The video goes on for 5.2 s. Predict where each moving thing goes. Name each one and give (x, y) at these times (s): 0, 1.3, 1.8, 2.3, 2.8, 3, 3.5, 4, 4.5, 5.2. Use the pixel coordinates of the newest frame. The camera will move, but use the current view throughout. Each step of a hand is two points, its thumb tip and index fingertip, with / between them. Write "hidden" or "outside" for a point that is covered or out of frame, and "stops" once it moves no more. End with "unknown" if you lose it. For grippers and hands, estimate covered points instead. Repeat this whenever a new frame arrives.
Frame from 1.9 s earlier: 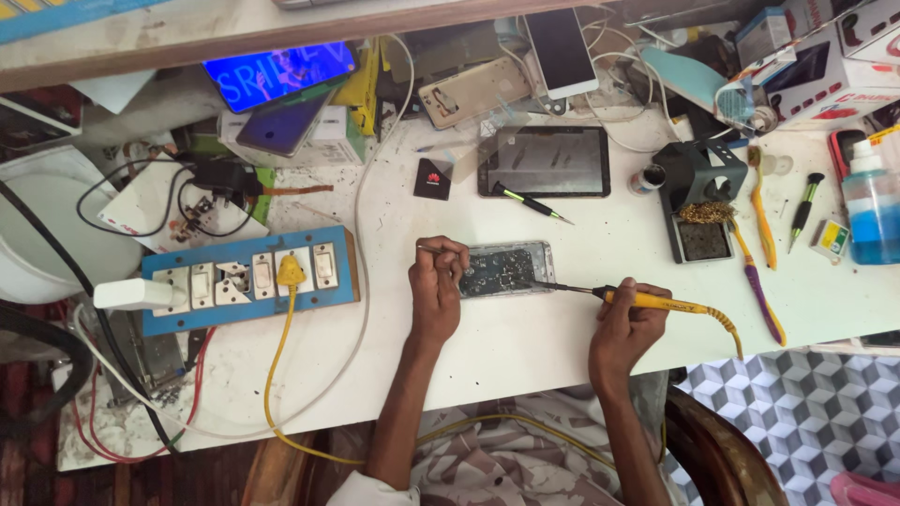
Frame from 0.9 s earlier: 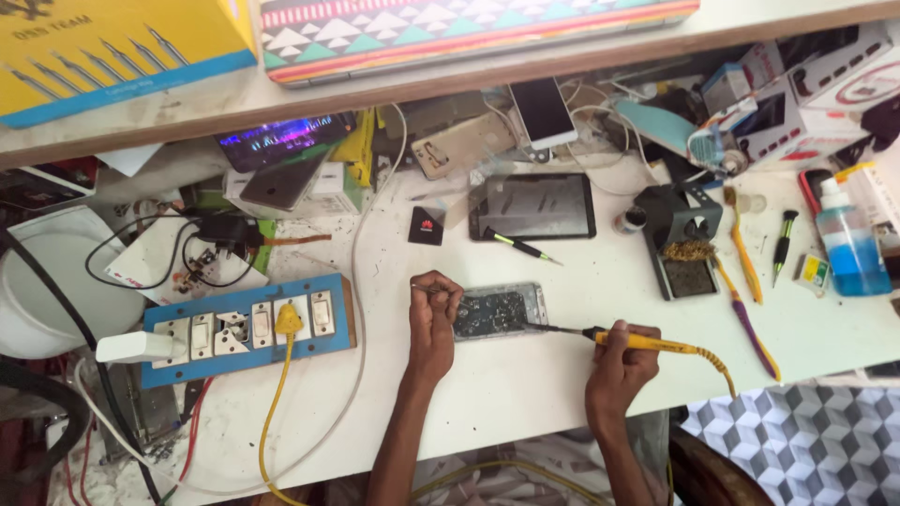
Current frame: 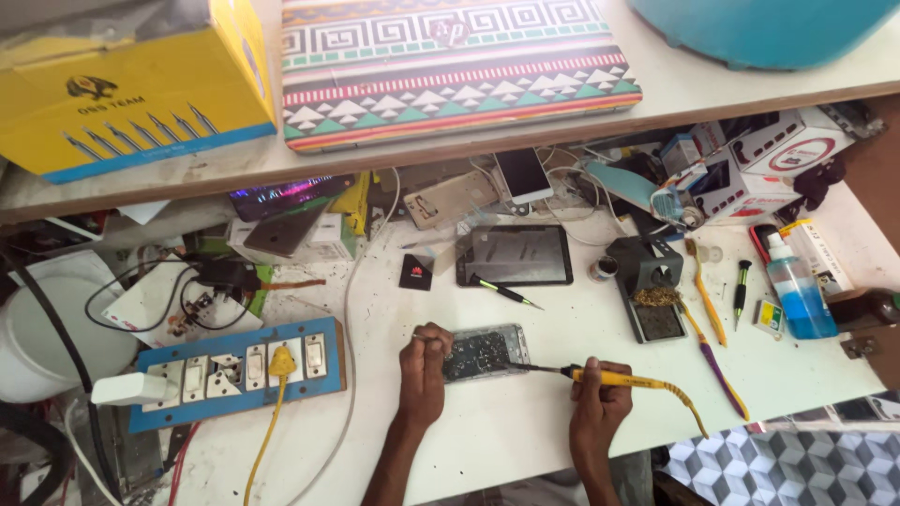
thin metal tweezers: hidden hidden (422, 337) (423, 340) (424, 344) (420, 343) (418, 340) (394, 342) (426, 339) (434, 339)
left hand: (438, 338)/(447, 348) (425, 329)/(421, 309) (423, 331)/(418, 308) (432, 340)/(429, 317) (426, 339)/(429, 317) (425, 335)/(425, 314) (419, 335)/(424, 314) (383, 336)/(394, 316) (403, 328)/(417, 312) (414, 324)/(414, 300)

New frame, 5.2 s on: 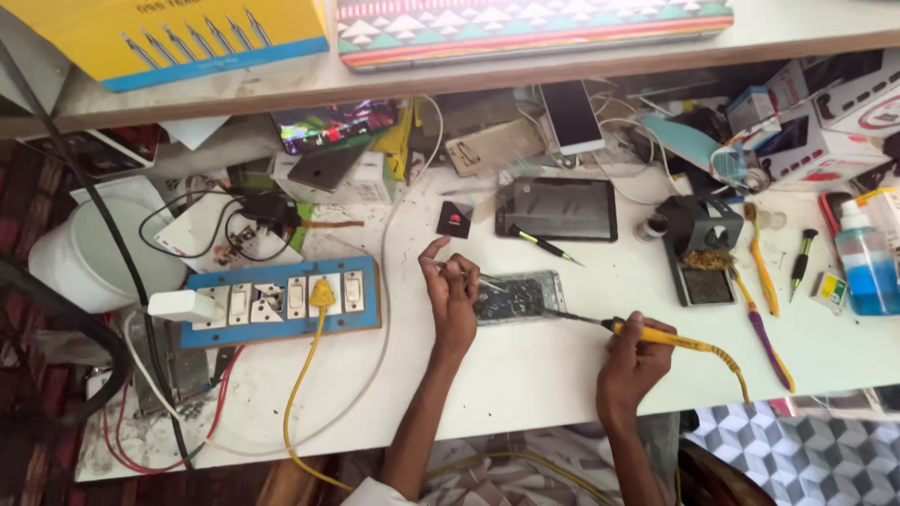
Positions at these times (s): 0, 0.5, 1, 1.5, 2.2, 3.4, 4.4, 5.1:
thin metal tweezers: (471, 277) (484, 265) (450, 272) (452, 270) (474, 270) hidden hidden hidden
left hand: (452, 260)/(452, 237) (469, 252)/(468, 229) (463, 273)/(443, 247) (457, 263)/(445, 242) (474, 271)/(467, 243) (568, 315)/(561, 311) (633, 308)/(632, 314) (632, 301)/(644, 303)

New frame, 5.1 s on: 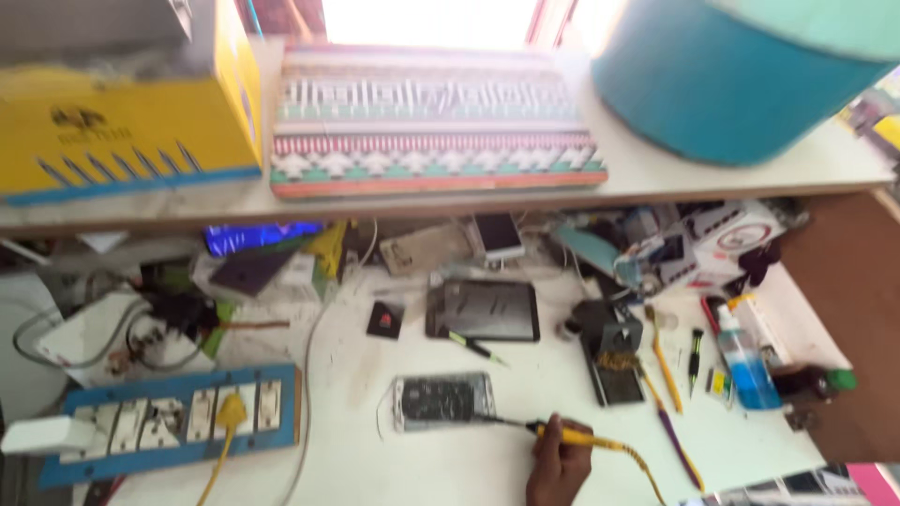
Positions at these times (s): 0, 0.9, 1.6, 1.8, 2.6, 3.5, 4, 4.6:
thin metal tweezers: hidden (370, 397) (371, 401) (398, 394) (394, 388) (398, 387) (389, 395) (409, 404)
left hand: (550, 411)/(560, 414) (367, 396)/(373, 376) (358, 385)/(366, 363) (377, 372)/(385, 355) (388, 378)/(384, 349) (392, 378)/(398, 361) (387, 384)/(395, 374) (397, 382)/(406, 372)

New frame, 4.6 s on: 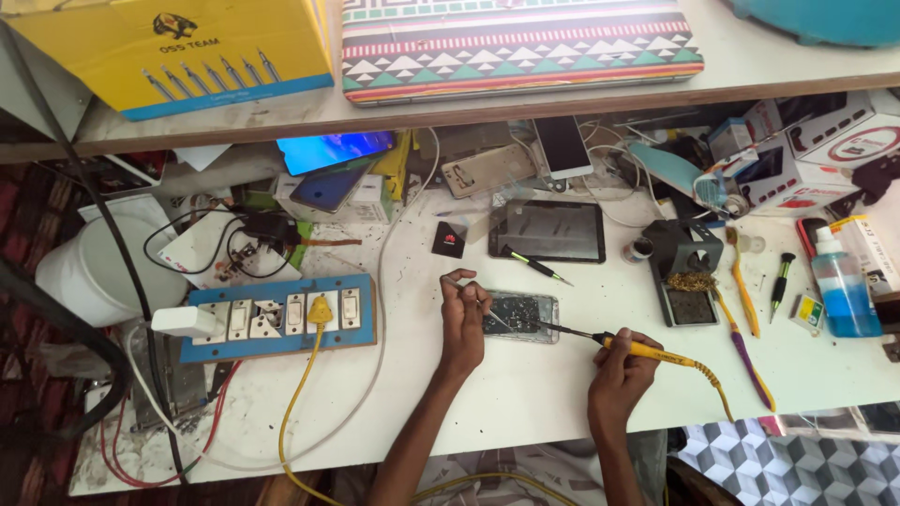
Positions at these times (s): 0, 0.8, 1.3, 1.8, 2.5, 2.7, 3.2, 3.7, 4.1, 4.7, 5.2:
thin metal tweezers: (480, 305) (458, 289) (467, 293) (465, 286) (470, 301) (467, 301) (462, 302) (460, 300) (462, 297) stops
left hand: (468, 284)/(475, 277) (459, 283)/(460, 265) (465, 288)/(467, 266) (463, 284)/(469, 266) (470, 290)/(465, 267) (468, 293)/(463, 272) (470, 296)/(465, 282) (464, 291)/(459, 284) (465, 291)/(459, 278) stops

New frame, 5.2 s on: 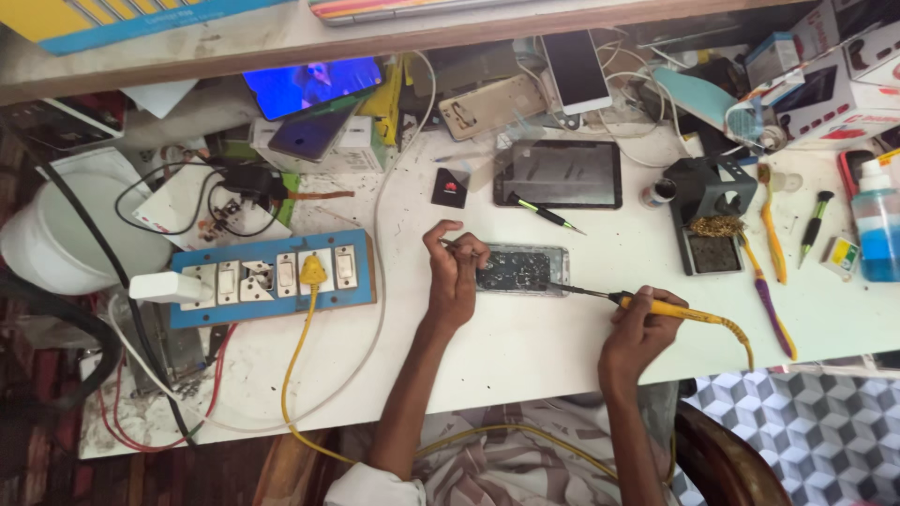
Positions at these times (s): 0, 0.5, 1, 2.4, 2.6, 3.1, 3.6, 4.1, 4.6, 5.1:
left hand: (468, 245)/(464, 227) (461, 241)/(457, 231) (466, 244)/(461, 236) (464, 247)/(458, 243) (464, 246)/(456, 244) (467, 254)/(461, 250) (463, 251)/(456, 251) (466, 253)/(461, 254) (465, 255)/(457, 256) (460, 255)/(453, 257)

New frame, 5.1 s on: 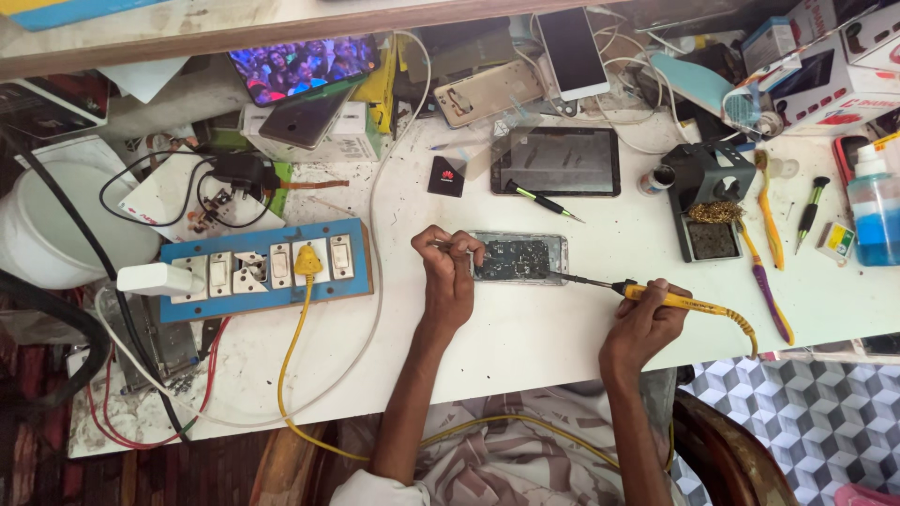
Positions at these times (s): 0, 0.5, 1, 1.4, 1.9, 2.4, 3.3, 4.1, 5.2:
yellow soldering iron: (665, 298) (668, 302) (837, 181) (777, 135) (763, 123) (751, 117) (850, 235) (658, 299) (662, 298)
right hand: (664, 281)/(651, 288) (669, 284)/(656, 291) (833, 159)/(809, 186) (753, 127)/(756, 140) (739, 120)/(747, 135) (732, 119)/(743, 125) (858, 229)/(822, 241) (657, 281)/(642, 289) (660, 282)/(645, 289)

